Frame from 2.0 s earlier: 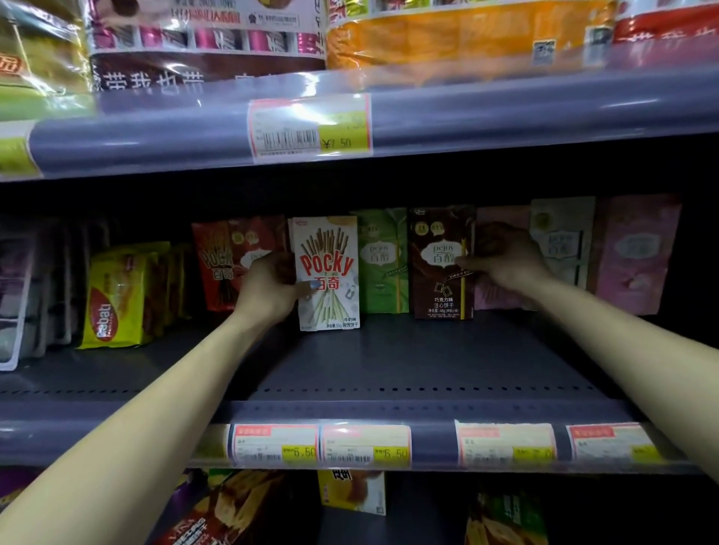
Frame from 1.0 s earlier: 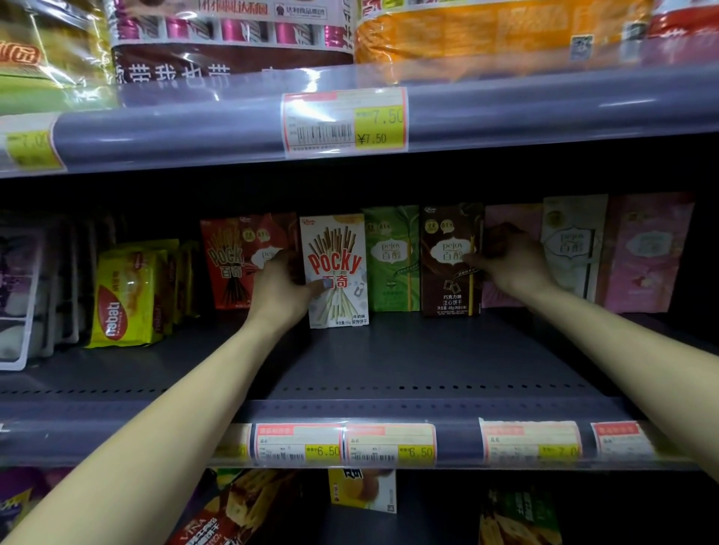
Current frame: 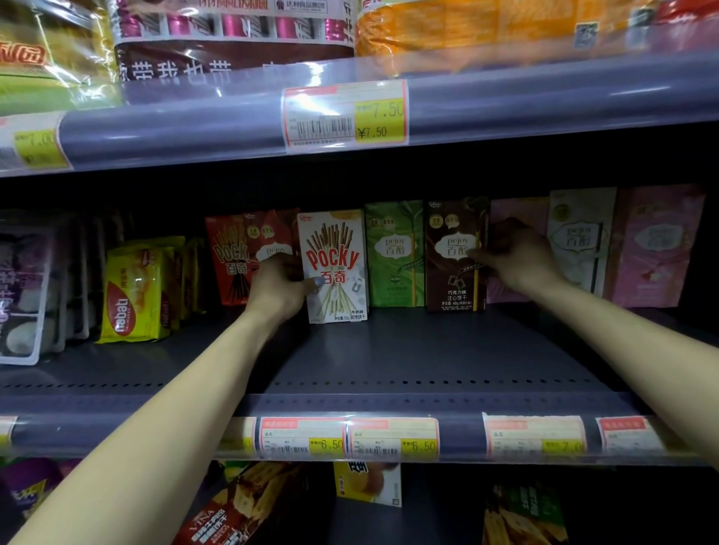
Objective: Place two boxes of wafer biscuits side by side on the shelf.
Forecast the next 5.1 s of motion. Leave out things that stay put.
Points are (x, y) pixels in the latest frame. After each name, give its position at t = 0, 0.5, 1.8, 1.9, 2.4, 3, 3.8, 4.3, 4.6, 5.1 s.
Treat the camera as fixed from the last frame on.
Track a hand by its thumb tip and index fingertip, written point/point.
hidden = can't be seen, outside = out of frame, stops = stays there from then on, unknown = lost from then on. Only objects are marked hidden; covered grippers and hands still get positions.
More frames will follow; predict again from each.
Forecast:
red wafer biscuit box: (238, 506) (238, 506) (238, 506) (238, 506) (251, 524) (253, 528) outside outside outside outside
green and black wafer biscuit box: (525, 515) (525, 515) (525, 515) (525, 515) (534, 522) (521, 522) (414, 530) (285, 541) (215, 540) outside
left hand: (323, 278)/(311, 265) (321, 277)/(309, 263) outside/(212, 512) outside/(206, 525) (232, 530)/(201, 507) (258, 538)/(234, 531) outside outside outside outside
right hand: (466, 249)/(483, 236) (467, 248)/(484, 241) outside/(391, 499) outside/(404, 535) outside/(542, 530) outside outside outside outside outside

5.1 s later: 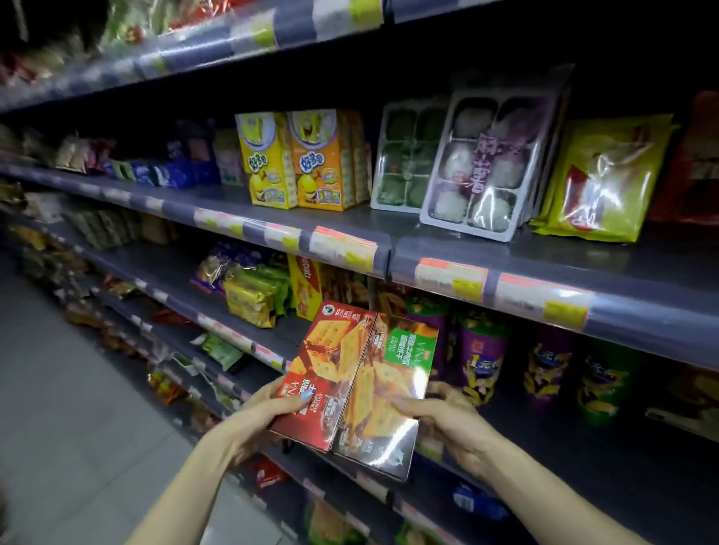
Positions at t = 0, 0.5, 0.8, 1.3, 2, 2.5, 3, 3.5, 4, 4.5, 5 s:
red wafer biscuit box: (325, 374) (297, 343) (283, 338) (252, 332) (250, 324) (246, 321) (266, 322) (300, 336) (316, 315) (334, 308) (347, 301)
green and black wafer biscuit box: (388, 393) (328, 361) (301, 354) (263, 359) (279, 343) (283, 341) (304, 352) (322, 363) (350, 325) (368, 317) (378, 314)
left hand: (316, 409)/(316, 382) (278, 370)/(301, 349) (257, 362)/(289, 346) (234, 356)/(261, 351) (239, 347)/(252, 336) (225, 336)/(252, 329) (247, 337)/(274, 330) (287, 346)/(300, 340) (304, 331)/(310, 310) (328, 321)/(328, 303) (344, 310)/(334, 288)
right hand: (389, 408)/(409, 387) (340, 382)/(369, 369) (319, 376)/(344, 367) (290, 369)/(297, 372) (301, 341)/(301, 357) (304, 338)/(303, 348) (326, 347)/(323, 361) (342, 360)/(341, 374) (361, 333)/(385, 326) (378, 325)/(403, 309) (389, 320)/(407, 309)

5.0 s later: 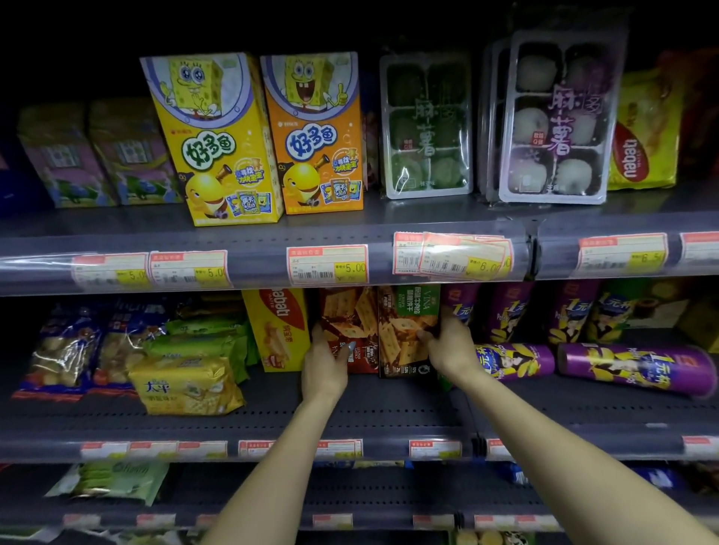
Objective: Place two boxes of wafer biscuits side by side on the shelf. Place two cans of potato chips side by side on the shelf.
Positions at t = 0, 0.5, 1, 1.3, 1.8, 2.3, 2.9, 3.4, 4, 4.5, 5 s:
purple potato chip can: (511, 361) (511, 361) (511, 361) (511, 361) (568, 362) (570, 358) (581, 364) (607, 349) (601, 347) (552, 342) (533, 339)
purple potato chip can: (636, 366) (636, 366) (636, 366) (636, 366) (705, 367) (668, 365) (661, 364) (706, 346) (621, 345) (588, 337) (566, 336)
left hand: (351, 340)/(318, 318) (359, 327)/(318, 312) (361, 337)/(315, 326) (416, 368)/(365, 343) (512, 376)/(429, 358) (510, 361)/(431, 357) (507, 394)/(452, 342) (511, 366)/(471, 315) (525, 348)/(476, 296) (507, 375)/(474, 338) (497, 372)/(458, 337)
right hand: (420, 331)/(428, 311) (424, 330)/(432, 318) (431, 333)/(439, 318) (466, 343)/(473, 325) (594, 367)/(603, 342) (660, 396)/(692, 337) (669, 397)/(679, 342) (694, 338)/(683, 301) (570, 358)/(581, 300) (543, 358)/(545, 325) (526, 355)/(533, 321)

